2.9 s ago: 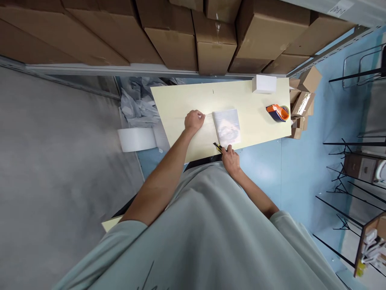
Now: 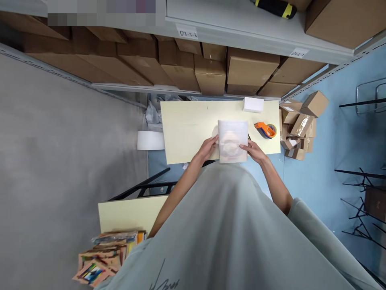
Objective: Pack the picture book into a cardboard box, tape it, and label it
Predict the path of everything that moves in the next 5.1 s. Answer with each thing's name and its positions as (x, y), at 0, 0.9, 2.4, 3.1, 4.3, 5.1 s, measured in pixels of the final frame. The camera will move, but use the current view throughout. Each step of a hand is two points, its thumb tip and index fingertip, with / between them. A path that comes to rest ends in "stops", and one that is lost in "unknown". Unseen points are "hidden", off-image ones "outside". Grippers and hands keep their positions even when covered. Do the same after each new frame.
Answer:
picture book wrapped in white foam: (233, 141) (223, 134) (194, 128) (167, 119) (172, 116) (172, 116)
left hand: (218, 135)/(220, 140) (205, 134)/(210, 132) (194, 141)/(189, 134) (158, 117)/(160, 120) (151, 178)/(153, 172) outside
right hand: (239, 145)/(237, 142) (230, 139)/(228, 133) (189, 137)/(193, 137) (177, 127)/(183, 124) (174, 155)/(177, 152) outside

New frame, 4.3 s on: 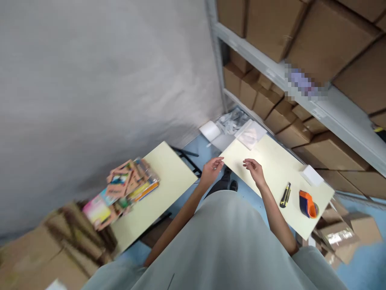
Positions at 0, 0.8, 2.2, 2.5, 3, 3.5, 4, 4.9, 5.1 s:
brown cardboard box with white label: hidden outside outside outside outside (264, 195) (264, 170) (285, 175) (297, 175)
left hand: (223, 162)/(224, 159) outside outside outside (144, 259)/(134, 219) (252, 190)/(242, 168) (251, 158)/(248, 151) (259, 162)/(261, 157) (265, 156)/(265, 153)
right hand: (245, 162)/(244, 161) (102, 281)/(116, 263) outside outside (172, 281)/(169, 274) (265, 215)/(260, 210) (268, 187)/(268, 186) (284, 200)/(279, 205) (302, 198)/(295, 206)

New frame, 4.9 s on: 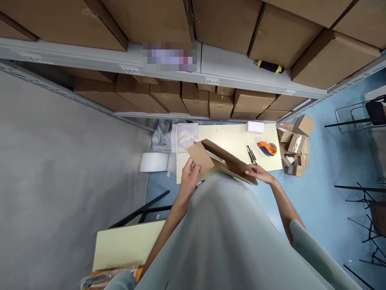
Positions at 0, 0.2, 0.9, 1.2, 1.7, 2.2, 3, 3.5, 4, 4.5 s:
brown cardboard box with white label: (223, 161) (228, 155) (229, 155) (228, 155) (228, 156) (231, 159) (232, 160) (226, 161) (228, 163) (229, 167)
left hand: (202, 165)/(202, 157) (201, 156)/(201, 151) (208, 161)/(207, 150) (221, 169)/(219, 158) (214, 159)/(209, 145) (217, 163)/(214, 149) (218, 166)/(212, 153) (210, 166)/(205, 153) (216, 170)/(212, 156) (215, 177)/(212, 162)
right hand: (244, 171)/(247, 174) (255, 156)/(256, 164) (247, 141)/(248, 140) (241, 142)/(242, 139) (246, 154)/(245, 153) (249, 154)/(250, 153) (249, 155)/(247, 154) (243, 157)/(240, 156) (247, 163)/(245, 161) (248, 169)/(246, 167)

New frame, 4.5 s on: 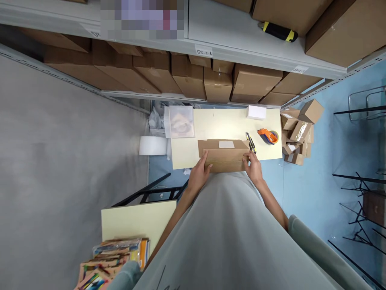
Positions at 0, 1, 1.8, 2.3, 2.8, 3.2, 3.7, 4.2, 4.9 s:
brown cardboard box with white label: (224, 155) (227, 149) (224, 140) (225, 139) (223, 138) (221, 137) stops
orange and blue tape dispenser: (268, 136) (268, 136) (268, 136) (267, 134) (264, 132) (230, 141) (227, 143) stops
left hand: (210, 165)/(207, 150) (214, 155)/(210, 141) (211, 146)/(204, 133) (213, 144)/(204, 133) unknown
right hand: (245, 159)/(243, 157) (247, 150)/(245, 148) (266, 138)/(267, 134) (263, 140)/(266, 137) (261, 138)/(265, 137) (230, 147)/(240, 145) (225, 148)/(236, 145) (224, 148)/(235, 146) (224, 150)/(231, 148)

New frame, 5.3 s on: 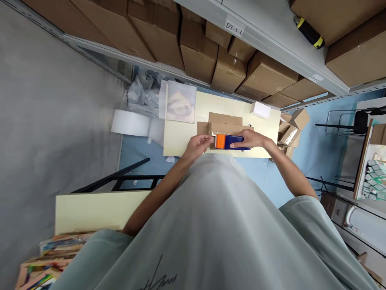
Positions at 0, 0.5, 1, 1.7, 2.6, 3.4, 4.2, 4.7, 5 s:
brown cardboard box with white label: (225, 130) (225, 130) (225, 130) (228, 131) (239, 131) stops
orange and blue tape dispenser: (230, 142) (234, 138) (231, 132) (231, 133) (275, 136) (271, 132) stops
left hand: (215, 139)/(214, 140) (200, 135)/(199, 136) (211, 131)/(209, 132) (231, 149)/(218, 120) (234, 141)/(222, 120) (240, 145)/(223, 120) (238, 140)/(223, 120) (237, 131)/(223, 116) (229, 126)/(218, 116)
right hand: (229, 147)/(237, 147) (230, 142)/(244, 142) (227, 138)/(238, 137) (226, 137)/(238, 137) (272, 139)/(278, 142) (264, 136)/(264, 134) (264, 134)/(264, 128) (251, 133)/(255, 126) (258, 131)/(255, 126)

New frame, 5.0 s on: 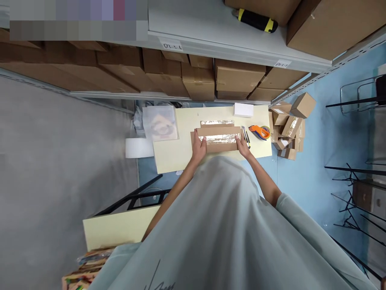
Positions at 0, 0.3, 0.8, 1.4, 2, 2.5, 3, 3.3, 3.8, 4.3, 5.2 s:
left hand: (206, 135)/(196, 127) (217, 137)/(195, 127) (207, 136)/(199, 131) (205, 140)/(194, 137) (208, 152)/(196, 146) (198, 140)/(193, 134) (193, 147)/(192, 144) (182, 140)/(180, 135) (203, 151)/(189, 135) (206, 152)/(190, 133) (207, 150)/(190, 134)
right hand: (237, 134)/(239, 128) (218, 138)/(230, 126) (238, 130)/(242, 127) (228, 136)/(236, 127) (230, 147)/(230, 144) (230, 139)/(229, 134) (239, 141)/(238, 143) (255, 132)/(252, 129) (235, 145)/(236, 134) (235, 124)/(234, 122) (236, 115)/(231, 116)

